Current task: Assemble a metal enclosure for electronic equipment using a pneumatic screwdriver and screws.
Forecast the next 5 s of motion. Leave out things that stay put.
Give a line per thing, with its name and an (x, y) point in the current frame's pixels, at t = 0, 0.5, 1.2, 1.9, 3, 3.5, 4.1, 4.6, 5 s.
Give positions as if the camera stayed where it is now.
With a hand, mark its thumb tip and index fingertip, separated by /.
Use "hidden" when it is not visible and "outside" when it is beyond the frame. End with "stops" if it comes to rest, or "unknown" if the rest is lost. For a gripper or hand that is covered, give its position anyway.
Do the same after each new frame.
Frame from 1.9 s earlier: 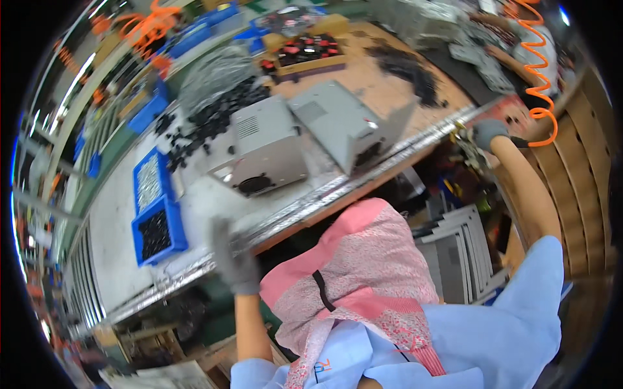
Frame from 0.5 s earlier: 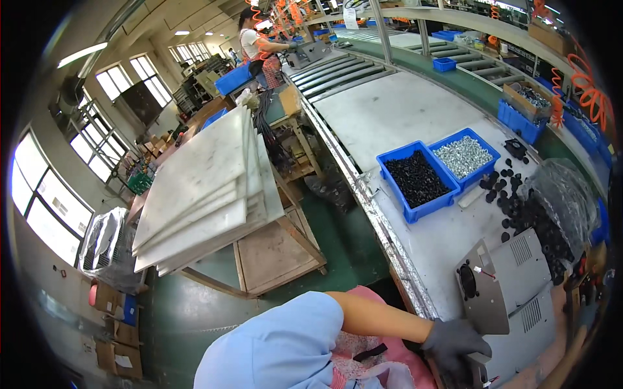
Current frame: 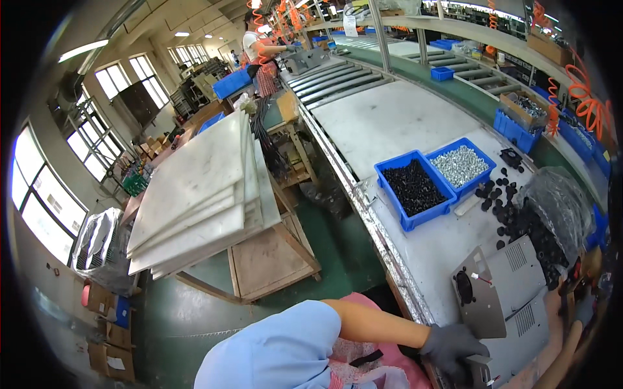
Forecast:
gray metal enclosure with fan: (494, 285) (494, 285) (494, 285) (494, 285) (494, 285) (494, 285) (494, 285) (513, 278) (512, 278)
gray metal enclosure with fan: (508, 348) (507, 347) (500, 362) stops
red rocker switch: hidden hidden hidden outside (493, 381) (488, 375) (484, 377) stops
left hand: (456, 381)/(482, 358) (455, 378)/(481, 353) (461, 380)/(487, 354) (469, 376)/(491, 352) (483, 385)/(509, 361) (472, 341)/(486, 329) (444, 316)/(457, 301) (475, 252)/(488, 243) (475, 285)/(492, 267)

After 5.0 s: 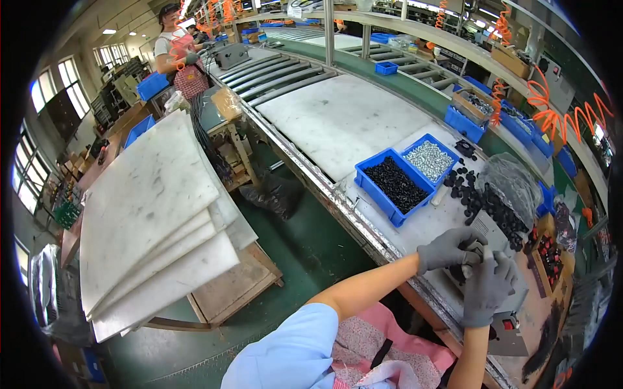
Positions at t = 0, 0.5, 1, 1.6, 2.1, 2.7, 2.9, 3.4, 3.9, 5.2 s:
gray metal enclosure with fan: (484, 248) (483, 251) (486, 264) (478, 259) (403, 122) (231, 66) stops
gray metal enclosure with fan: (508, 309) (508, 309) (507, 310) (510, 308) (508, 309) (498, 261) (444, 177) (342, 114) (258, 69) (258, 69)
red rocker switch: (508, 324) (508, 324) (510, 320) (492, 334) (494, 343) (497, 317) (464, 217) (323, 90) (272, 69) (272, 69)
red rocker switch: (495, 258) (502, 265) (508, 273) hidden hidden (276, 76) stops
white plastic carrier board: (341, 119) (341, 119) (341, 119) (341, 119) (341, 119) (341, 119) (341, 119) (341, 119) (341, 122) (265, 71)
left hand: (478, 261)/(484, 244) (480, 243)/(485, 233) (486, 261)/(495, 235) (478, 273)/(484, 265) (413, 122)/(409, 100) (350, 179)/(347, 167) (352, 183)/(349, 169) (348, 185)/(346, 173) (350, 183)/(347, 171) (324, 172)/(315, 162)
right hand: (478, 261)/(492, 245) (476, 253)/(488, 241) (517, 326)/(528, 320) (492, 351)/(497, 348) (497, 355)/(503, 354) (517, 333)/(525, 330) (496, 232)/(501, 225) (343, 147)/(338, 135) (389, 266)/(393, 244) (389, 262)/(395, 246)

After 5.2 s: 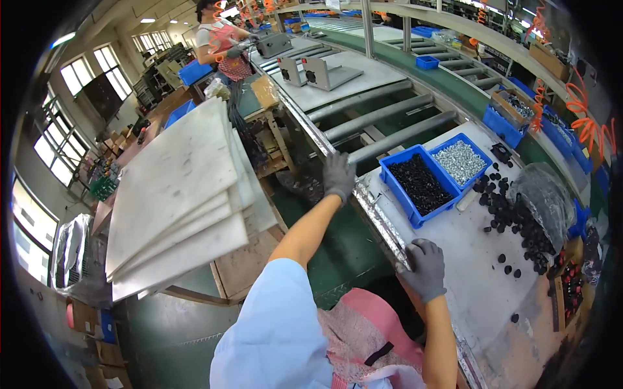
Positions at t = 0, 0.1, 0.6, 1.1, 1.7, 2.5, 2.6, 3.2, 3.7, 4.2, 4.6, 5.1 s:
white plastic carrier board: (173, 177) (173, 177) (173, 177) (161, 189) (190, 231) (288, 227) (328, 206) (366, 124) (378, 115) (394, 116) (401, 132) (401, 132)
left hand: (353, 165)/(345, 155) (360, 187)/(354, 172) (266, 214)/(283, 209) (226, 164)/(244, 160) (332, 267)/(347, 278) (293, 238)/(316, 237) (311, 180)/(334, 180) (289, 159)/(297, 155) (363, 171)/(356, 155) (371, 165)/(373, 151) (371, 165)/(371, 155) (364, 152)/(363, 145)
right hand: (402, 266)/(410, 249) (400, 265)/(409, 248) (404, 260)/(412, 245) (401, 262)/(409, 246) (383, 250)/(388, 239) (430, 254)/(420, 242) (445, 222)/(427, 216) (378, 251)/(370, 247) (454, 303)/(457, 296) (449, 303)/(453, 295) (452, 298)/(458, 290) outside

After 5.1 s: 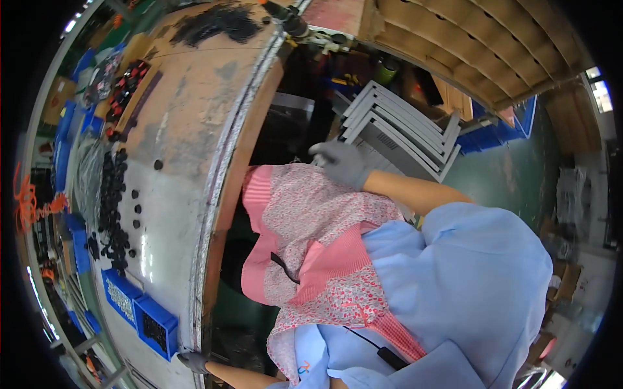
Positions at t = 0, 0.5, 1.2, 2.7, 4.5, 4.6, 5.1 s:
gray vented metal enclosure panel: (387, 158) (377, 155) (365, 157) (157, 245) (186, 221) stops
gray vented metal enclosure panel: (394, 136) (388, 132) (372, 147) (262, 140) (196, 157) stops
left hand: (179, 354)/(177, 355) (184, 355)/(181, 356) (192, 350)/(188, 351) (193, 219)/(181, 211) (135, 219)/(121, 225) (134, 218)/(123, 220) (133, 218)/(125, 220)
right hand: (319, 160)/(314, 151) (394, 155)/(397, 139) (393, 145)/(387, 120) (309, 96)/(297, 98) (137, 184)/(127, 159) (135, 185)/(123, 161) (138, 195)/(126, 190)

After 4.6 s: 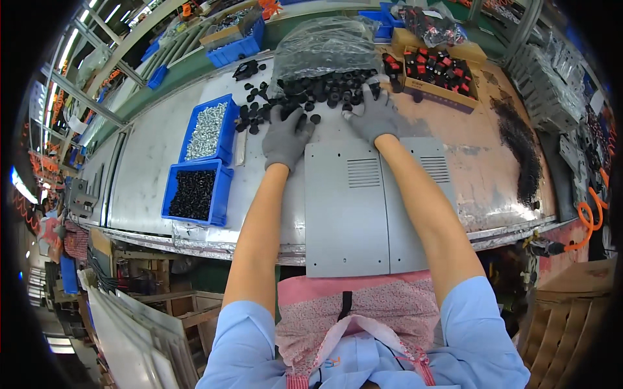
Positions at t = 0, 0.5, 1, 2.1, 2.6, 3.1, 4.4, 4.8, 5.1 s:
left hand: (311, 127)/(300, 111) (309, 126)/(300, 113) (299, 124)/(290, 117) (265, 114)/(273, 114) (346, 140)/(348, 138) (341, 148)/(335, 146) (365, 230)/(361, 205) (349, 211)/(349, 194) (323, 208)/(326, 193)
right hand: (346, 115)/(365, 89) (337, 123)/(336, 103) (335, 120)/(337, 102) (360, 89)/(355, 94) (391, 152)/(388, 139) (415, 141)/(420, 126) (390, 228)/(388, 212) (412, 207)/(407, 194) (423, 204)/(416, 190)

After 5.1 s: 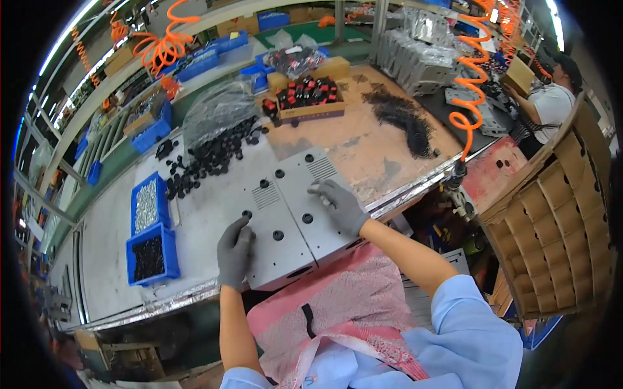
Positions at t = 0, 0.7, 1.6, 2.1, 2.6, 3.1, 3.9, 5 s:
pneumatic screwdriver: (455, 189) (455, 189) (455, 189) (455, 189) (455, 189) (455, 189) (458, 180) (324, 236)
handful of silver screws: hidden hidden (146, 199) (144, 202) (143, 210) (131, 213) (213, 252) (275, 256)
left hand: (246, 232)/(246, 221) (242, 222)/(242, 216) (156, 196)/(153, 198) (146, 197)/(148, 204) (133, 200)/(138, 199) (124, 204)/(128, 200) (205, 238)/(210, 223) (262, 247)/(278, 259)
right hand: (325, 200)/(314, 192) (317, 205)/(308, 192) (318, 203)/(311, 191) (315, 201)/(310, 191) (337, 200)/(331, 187) (468, 187)/(474, 180) (452, 182)/(454, 166) (307, 244)/(294, 208)

